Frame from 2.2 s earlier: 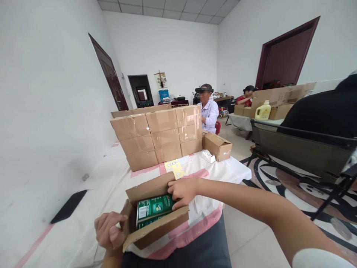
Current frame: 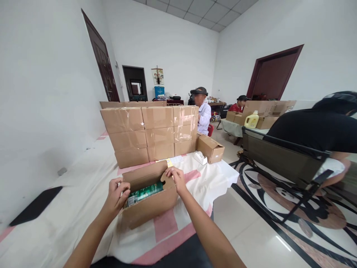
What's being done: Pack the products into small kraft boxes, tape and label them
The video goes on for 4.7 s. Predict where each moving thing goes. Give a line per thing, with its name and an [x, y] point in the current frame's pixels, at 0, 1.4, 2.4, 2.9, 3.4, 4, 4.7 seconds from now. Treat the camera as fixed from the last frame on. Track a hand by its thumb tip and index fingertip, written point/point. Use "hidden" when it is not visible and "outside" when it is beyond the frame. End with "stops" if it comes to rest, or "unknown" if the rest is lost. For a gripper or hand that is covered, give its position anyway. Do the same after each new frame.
small kraft box: [150, 198] [153, 192] [155, 187] stops
left hand: [127, 191]/[129, 191] [152, 195]/[148, 181] [152, 197]/[152, 181] stops
right hand: [171, 167]/[170, 177] [170, 181]/[175, 176] [199, 151]/[201, 151] [202, 151]/[202, 153] [204, 152]/[205, 154] [206, 158]/[208, 159] [202, 156]/[203, 157]

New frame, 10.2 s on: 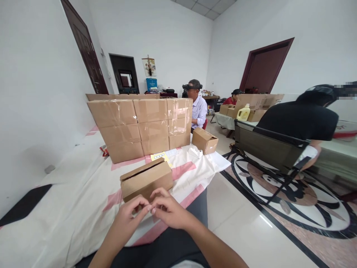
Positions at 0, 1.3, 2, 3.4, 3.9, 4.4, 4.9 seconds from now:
small kraft box: [147, 181] [147, 187] [139, 188] hidden hidden hidden [136, 193]
clear tape strip: [151, 206] [150, 171] [142, 176] hidden hidden hidden hidden
small white label sticker: hidden hidden hidden hidden hidden [160, 161] [161, 174]
left hand: [152, 205]/[148, 213] [151, 174]/[146, 174] [140, 174]/[140, 173] unknown
right hand: [150, 213]/[153, 215] [152, 173]/[150, 165] [171, 156]/[169, 157] [159, 161]/[161, 159] [159, 160]/[161, 158] [159, 162]/[159, 161] [161, 176]/[161, 174]

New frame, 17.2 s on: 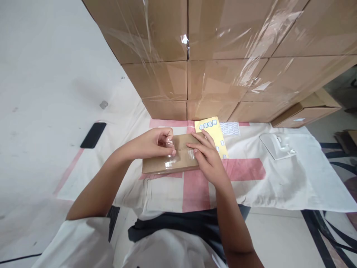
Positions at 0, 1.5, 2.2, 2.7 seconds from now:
small kraft box: [173, 155] [169, 154] [182, 156] [182, 156]
yellow label sheet: [213, 136] [208, 141] [224, 128] [226, 125]
clear tape strip: [170, 153] [161, 150] hidden hidden
left hand: [177, 154]/[165, 143] [157, 137]/[156, 139] [226, 125]/[229, 118] [227, 119]/[227, 116]
right hand: [196, 150]/[185, 146] [215, 131]/[220, 125] [232, 126]/[226, 128] [239, 123]/[235, 131]

